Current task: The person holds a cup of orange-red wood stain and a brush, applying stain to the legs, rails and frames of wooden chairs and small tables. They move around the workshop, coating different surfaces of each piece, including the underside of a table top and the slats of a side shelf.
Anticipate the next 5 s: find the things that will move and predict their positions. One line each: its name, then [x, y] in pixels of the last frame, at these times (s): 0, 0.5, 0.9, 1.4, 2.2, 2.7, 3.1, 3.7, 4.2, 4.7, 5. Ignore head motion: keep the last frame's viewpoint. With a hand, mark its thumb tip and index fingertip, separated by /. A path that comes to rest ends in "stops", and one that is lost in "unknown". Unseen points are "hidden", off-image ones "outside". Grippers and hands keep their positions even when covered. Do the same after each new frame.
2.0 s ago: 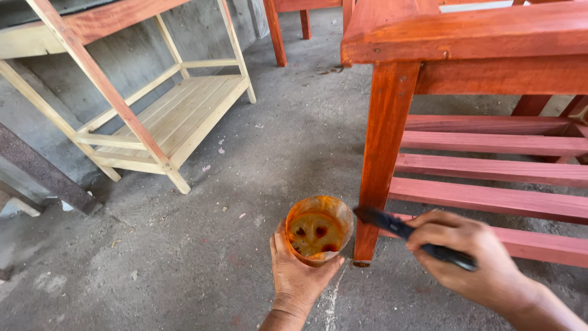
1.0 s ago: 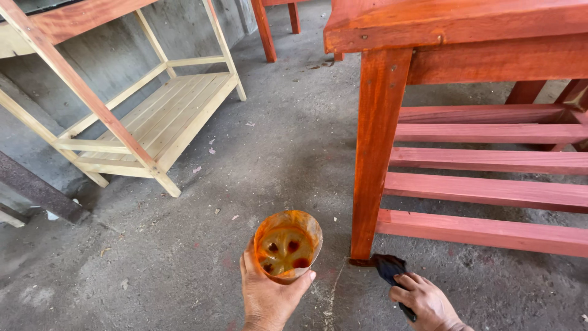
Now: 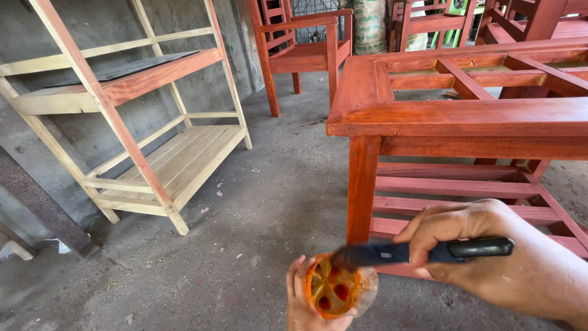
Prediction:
plastic cup of orange stain: [338, 286] [354, 286] [339, 272] [326, 263] [323, 265] [314, 266] [324, 268] [308, 276] [325, 272] [338, 265] [333, 262]
black paintbrush: [418, 253] [360, 299] [413, 258] [440, 185] [412, 236] [404, 257] [407, 263] [410, 310] [395, 300] [403, 253] [431, 269]
left hand: [352, 304]/[317, 253] [352, 295]/[334, 258] [336, 257]/[321, 241] [315, 250]/[301, 237] [309, 255]/[292, 242] [325, 289]/[284, 244] [339, 293]/[299, 250] [322, 299]/[287, 259] [339, 297]/[303, 254] [353, 289]/[308, 246] [347, 288]/[304, 242]
right hand: [420, 273]/[415, 261] [355, 323]/[362, 327] [428, 254]/[432, 249] [438, 193]/[448, 189] [405, 237]/[413, 237] [399, 263]/[405, 263] [406, 273]/[411, 272] [408, 303]/[416, 302] [391, 297]/[399, 295] [399, 255]/[404, 250] [434, 275]/[436, 271]

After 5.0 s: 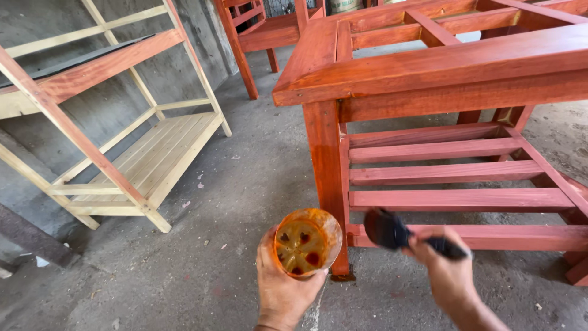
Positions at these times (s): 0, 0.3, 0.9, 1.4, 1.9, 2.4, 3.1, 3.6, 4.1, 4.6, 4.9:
plastic cup of orange stain: [307, 243] [317, 244] [351, 252] [330, 259] [365, 245] [356, 251] [317, 242] [286, 255] [286, 252] [292, 246] [287, 246]
black paintbrush: [411, 236] [373, 252] [553, 237] [366, 220] [552, 231] [568, 212] [453, 229] [382, 220] [393, 140] [385, 208] [387, 150]
left hand: [324, 267]/[274, 226] [334, 267]/[283, 227] [364, 281]/[319, 232] [344, 284]/[300, 241] [379, 275]/[333, 224] [372, 277]/[327, 231] [340, 262]/[293, 227] [307, 274]/[269, 240] [305, 270]/[263, 234] [312, 263]/[266, 233] [308, 260]/[258, 230]
right hand: [414, 242]/[416, 238] [372, 258]/[375, 253] [548, 237]/[545, 232] [362, 217]/[366, 214] [542, 227]/[548, 221] [547, 221]/[549, 212] [442, 236]/[447, 229] [382, 226]/[382, 215] [398, 140]/[402, 130] [382, 208]/[391, 203] [392, 150]/[401, 145]

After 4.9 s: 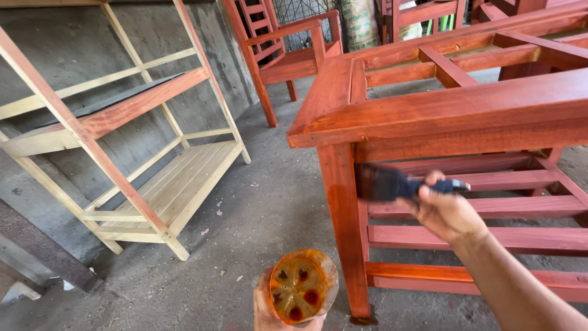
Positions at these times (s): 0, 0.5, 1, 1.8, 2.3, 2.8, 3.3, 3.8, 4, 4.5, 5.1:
plastic cup of orange stain: [302, 286] [299, 286] [304, 300] [309, 294] [309, 285] [313, 289] [299, 290] [306, 277] [307, 279] [304, 287] [302, 288]
black paintbrush: [406, 187] [400, 203] [394, 245] [392, 219] [403, 225] [406, 194] [404, 174] [392, 174] [390, 179] [395, 224] [379, 217]
left hand: [324, 302]/[273, 268] [322, 305]/[269, 268] [326, 311]/[274, 281] [333, 309]/[278, 277] [330, 306]/[280, 268] [338, 307]/[282, 272] [317, 307]/[266, 275] [328, 298]/[285, 256] [328, 303]/[287, 257] [326, 309]/[278, 265] [324, 308]/[273, 269]
right hand: [412, 187]/[421, 182] [402, 204]/[411, 195] [388, 245]/[385, 234] [388, 221]/[389, 211] [403, 226]/[412, 223] [409, 194]/[416, 191] [413, 167]/[416, 162] [399, 148]/[396, 150] [388, 161]/[388, 166] [382, 209]/[385, 214] [363, 225]/[367, 212]

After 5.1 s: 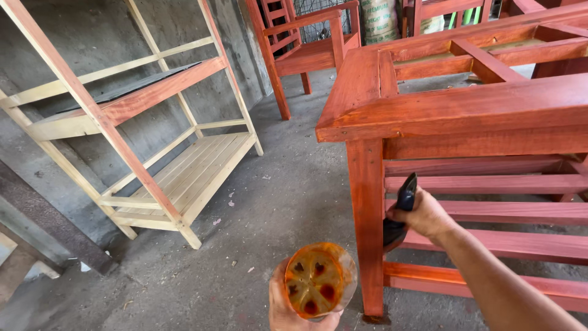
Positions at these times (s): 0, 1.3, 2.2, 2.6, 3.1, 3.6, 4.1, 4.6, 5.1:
plastic cup of orange stain: [319, 280] [317, 251] [388, 292] [407, 301] [435, 298] [457, 275] [459, 269] [434, 282] [434, 292]
black paintbrush: [400, 213] [386, 208] [411, 323] outside outside outside outside outside outside
left hand: [341, 302]/[290, 260] [340, 273]/[293, 230] [405, 325]/[363, 257] outside/[378, 264] [428, 280]/[395, 249] [437, 252]/[413, 230] [442, 247]/[419, 221] [418, 274]/[393, 244] [448, 324]/[392, 258]
right hand: [382, 221]/[387, 208] [409, 253]/[390, 231] outside outside outside outside outside outside outside

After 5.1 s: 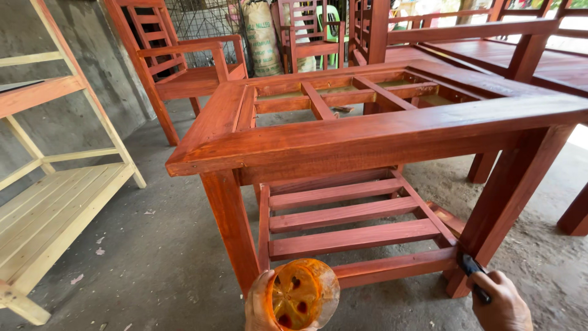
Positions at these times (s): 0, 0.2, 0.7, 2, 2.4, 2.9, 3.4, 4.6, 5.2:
plastic cup of orange stain: [302, 294] [295, 294] [289, 299] [307, 313] [296, 323] outside [279, 327] [268, 317] [276, 319]
black paintbrush: [475, 275] [489, 259] [471, 285] [320, 330] outside outside outside [399, 302] [333, 320]
left hand: [315, 319]/[267, 273] [307, 321]/[261, 275] [311, 323]/[262, 281] outside/[287, 289] outside/[270, 296] outside/[262, 298] [276, 330]/[253, 295] outside/[231, 297] [275, 318]/[243, 288]
right hand: [468, 282]/[467, 275] [481, 268]/[482, 265] [465, 280]/[471, 281] outside/[310, 330] outside outside outside [396, 301]/[398, 293] [335, 329]/[331, 324]

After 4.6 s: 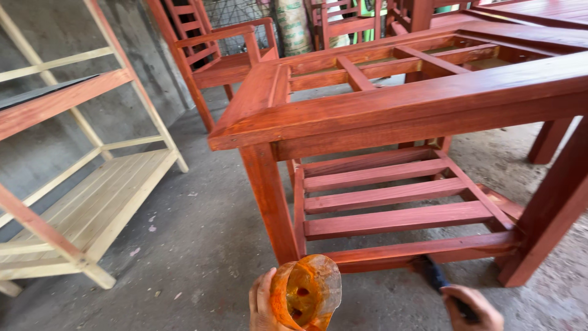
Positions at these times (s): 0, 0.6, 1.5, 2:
plastic cup of orange stain: [306, 293] [314, 296] [284, 296] [277, 296]
black paintbrush: [445, 287] [372, 301] [356, 303] [378, 293]
left hand: [316, 315]/[270, 273] [312, 295]/[281, 265] [300, 319]/[253, 280] [293, 324]/[241, 282]
right hand: [441, 286]/[444, 277] [374, 310]/[370, 304] [353, 317]/[353, 311] [375, 307]/[373, 302]

